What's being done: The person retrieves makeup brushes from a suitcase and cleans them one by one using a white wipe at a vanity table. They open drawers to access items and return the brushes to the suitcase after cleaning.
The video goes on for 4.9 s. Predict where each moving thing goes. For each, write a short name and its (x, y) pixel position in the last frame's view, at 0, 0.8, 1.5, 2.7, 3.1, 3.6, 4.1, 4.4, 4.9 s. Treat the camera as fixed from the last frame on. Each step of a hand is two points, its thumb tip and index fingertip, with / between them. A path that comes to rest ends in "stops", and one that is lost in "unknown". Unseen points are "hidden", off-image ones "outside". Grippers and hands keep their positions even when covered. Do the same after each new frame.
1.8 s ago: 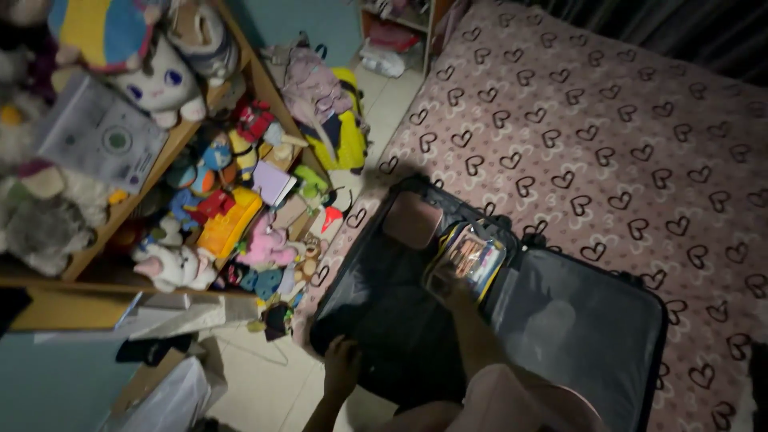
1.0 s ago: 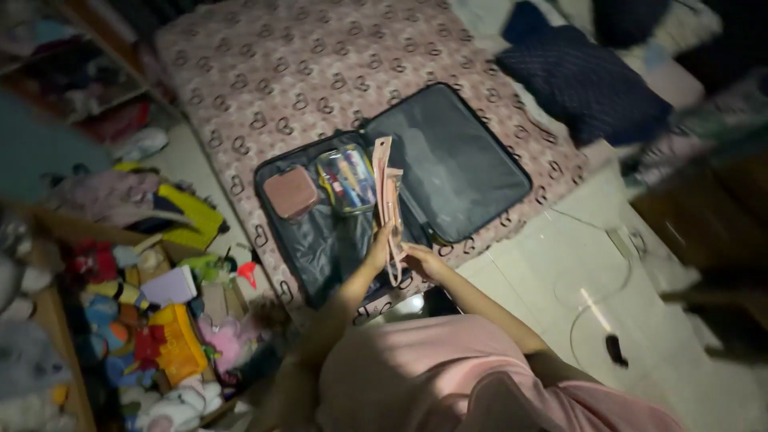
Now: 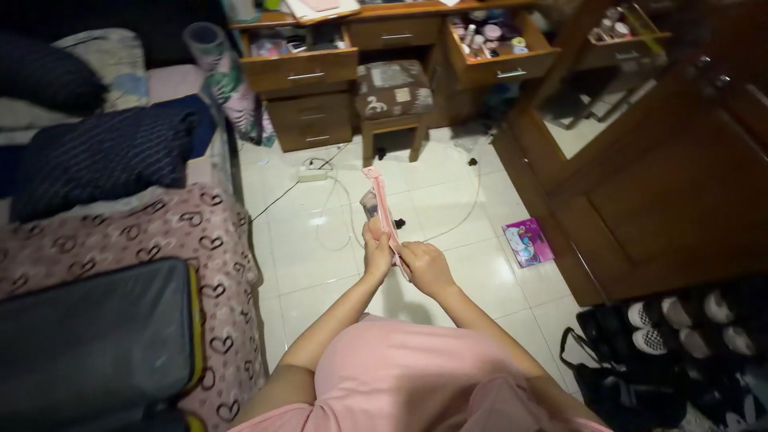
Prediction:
clear pouch with pink trim: (380, 212) (465, 14) outside outside outside outside outside outside outside
left hand: (386, 231)/(367, 221) (441, 107)/(438, 84) (486, 34)/(497, 16) outside outside outside outside outside outside
right hand: (401, 260)/(395, 245) (452, 98)/(453, 98) outside outside outside outside outside outside outside

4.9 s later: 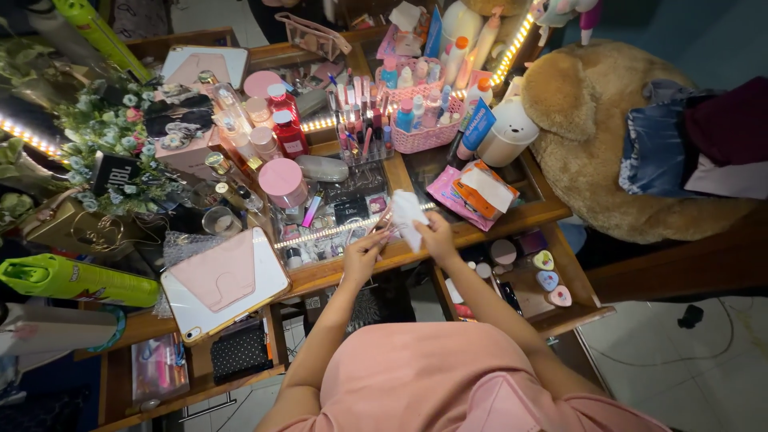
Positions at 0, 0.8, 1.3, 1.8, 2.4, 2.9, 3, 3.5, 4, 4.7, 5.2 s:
white wipe: (408, 218) (391, 209) (429, 219) (421, 242) (430, 225) (430, 219) (430, 220) (431, 221) (420, 226) (397, 218) (415, 208)
thin pink makeup brush: (384, 235) (364, 243) (358, 242) (377, 249) (337, 228) (334, 235) (333, 235) (310, 255) stops
round peach powder puff: hidden hidden hidden hidden hidden hidden hidden hidden (382, 225) (344, 230) (326, 229)
left hand: (383, 242)/(386, 234) (381, 229)/(383, 221) (369, 229)/(376, 221) (384, 230)/(374, 215) (346, 222)/(338, 220) (344, 235)/(340, 232) (343, 237)/(339, 231) (382, 220)/(378, 221) (394, 217)/(390, 218) (366, 220)/(358, 222) (338, 223)/(332, 226)
right hand: (415, 223)/(415, 219) (405, 227)/(404, 219) (433, 212)/(434, 207) (421, 233)/(422, 228) (436, 206)/(435, 208) (444, 205)/(440, 207) (444, 206)/(439, 207) (446, 206)/(441, 207) (431, 218)/(426, 211) (414, 212)/(405, 202) (432, 201)/(425, 189)

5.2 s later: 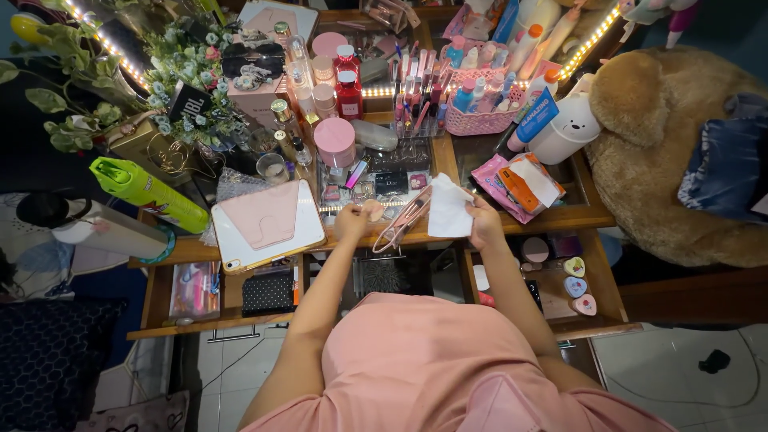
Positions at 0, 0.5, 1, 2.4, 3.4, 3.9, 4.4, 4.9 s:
white wipe: (449, 208) (473, 229) (475, 239) (416, 218) (397, 218) (403, 234) (392, 220) (389, 223)
round peach powder puff: (372, 210) (387, 214) (361, 237) stops
pink-handled makeup brush: hidden hidden hidden (417, 239) (428, 236) (429, 238) (431, 227) (434, 226)
left hand: (369, 211)/(362, 212) (391, 219)/(390, 211) (402, 228)/(394, 222) (418, 235)/(418, 245) (388, 224)/(401, 231) (393, 233)/(410, 234) (382, 221)/(403, 217) (378, 221)/(397, 214)
right hand: (467, 203)/(461, 191) (486, 223)/(483, 209) (491, 235)/(484, 224) (423, 236)/(422, 211) (410, 220)/(412, 220) (420, 225)/(417, 237) (417, 212)/(416, 228) (416, 213)/(414, 228)

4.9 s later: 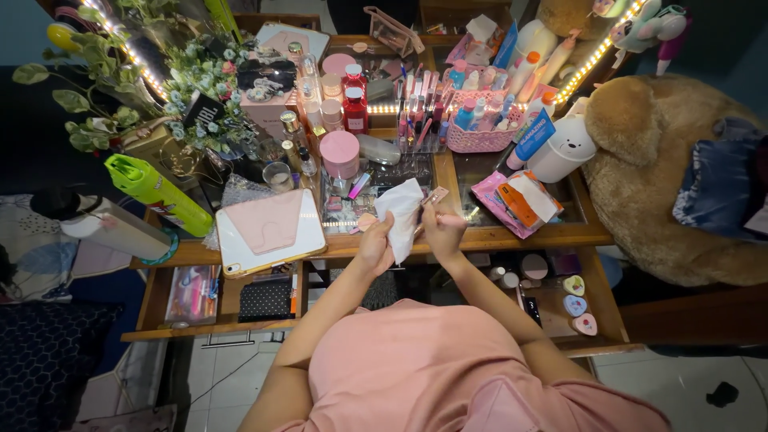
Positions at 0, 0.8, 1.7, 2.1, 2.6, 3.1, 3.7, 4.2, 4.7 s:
clear pouch with pink trim: (432, 199) (432, 199) (432, 199) (432, 199) (395, 207) (405, 193) (415, 207) (427, 227) (424, 201)
white wipe: (400, 214) (392, 213) (363, 208) (347, 219) (345, 209) (370, 210) (376, 218) (384, 230) (392, 224)
pink-handled makeup brush: (443, 217) (437, 222) (412, 201) (385, 210) (402, 206) (402, 206) (402, 206) (402, 206) hidden
left hand: (389, 211)/(408, 205) (372, 207)/(396, 202) (345, 203)/(363, 195) (327, 215)/(343, 206) (321, 209)/(337, 197) (355, 207)/(372, 200) (364, 219)/(384, 213) (372, 229)/(386, 223) (379, 218)/(392, 213)
right hand: (426, 205)/(424, 220) (414, 215)/(416, 211) (414, 209)/(412, 199) (397, 209)/(399, 209) (413, 227)/(416, 226) (417, 229)/(412, 208) (422, 240)/(420, 236) (437, 250)/(433, 240) (462, 217)/(464, 223)

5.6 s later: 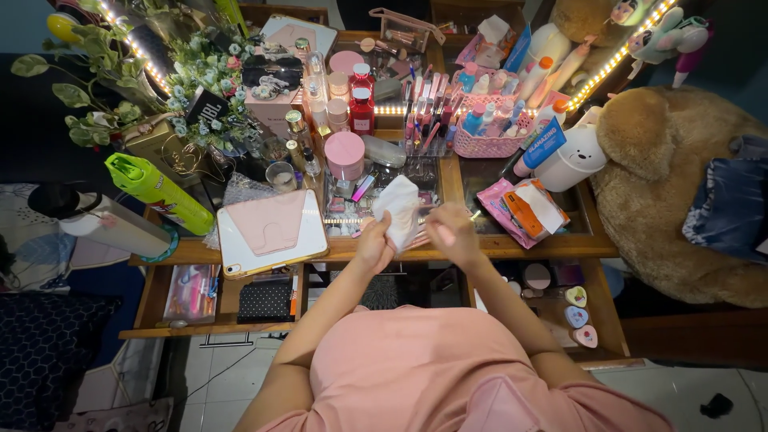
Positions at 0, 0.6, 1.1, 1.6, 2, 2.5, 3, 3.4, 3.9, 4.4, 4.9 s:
clear pouch with pink trim: (425, 235) (425, 235) (425, 235) (425, 235) (425, 235) (425, 235) (425, 235) (425, 235) (425, 235) (429, 208) (426, 201)
white wipe: (398, 210) (394, 210) (391, 209) (381, 208) (386, 212) (390, 205) (371, 204) (369, 212) (371, 220) (377, 225) (379, 221)
pink-handled powder brush: (437, 212) (440, 211) (432, 242) (430, 214) (454, 199) (436, 209) (417, 194) (408, 211) (413, 211) stops
left hand: (387, 212)/(406, 209) (387, 212)/(402, 203) (382, 208)/(399, 200) (371, 206)/(393, 201) (369, 204)/(389, 199) (378, 205)/(394, 201) (352, 197)/(369, 188) (348, 207)/(366, 199) (351, 212)/(368, 205) (359, 218)/(374, 212) (363, 218)/(379, 211)
right hand: (425, 222)/(426, 219) (417, 204)/(423, 214) (412, 220)/(419, 233) (414, 202)/(420, 214) (435, 182)/(440, 194) (417, 206)/(416, 210) (409, 194)/(413, 187) (416, 209)/(417, 208) (427, 205)/(423, 203) (429, 228)/(428, 221) (438, 211)/(435, 210)

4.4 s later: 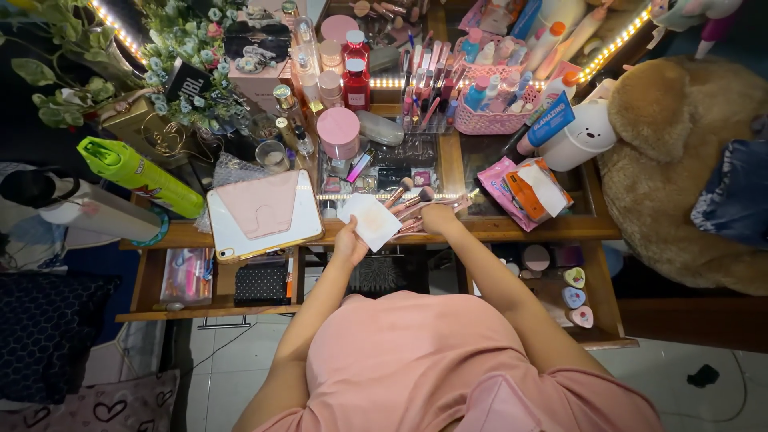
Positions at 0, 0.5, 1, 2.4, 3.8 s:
white wipe: (370, 221) (372, 217) (391, 208) (390, 197) (381, 191)
pink-handled blush brush: hidden hidden (421, 207) (462, 208) (458, 228)
left hand: (352, 213)/(368, 206) (355, 213)/(372, 206) (379, 207)/(394, 200) (370, 195)/(390, 182) (362, 189)/(384, 181)
right hand: (423, 224)/(423, 217) (433, 208)/(430, 207) (407, 206)/(413, 204) (450, 193)/(451, 205) (450, 215)/(451, 224)

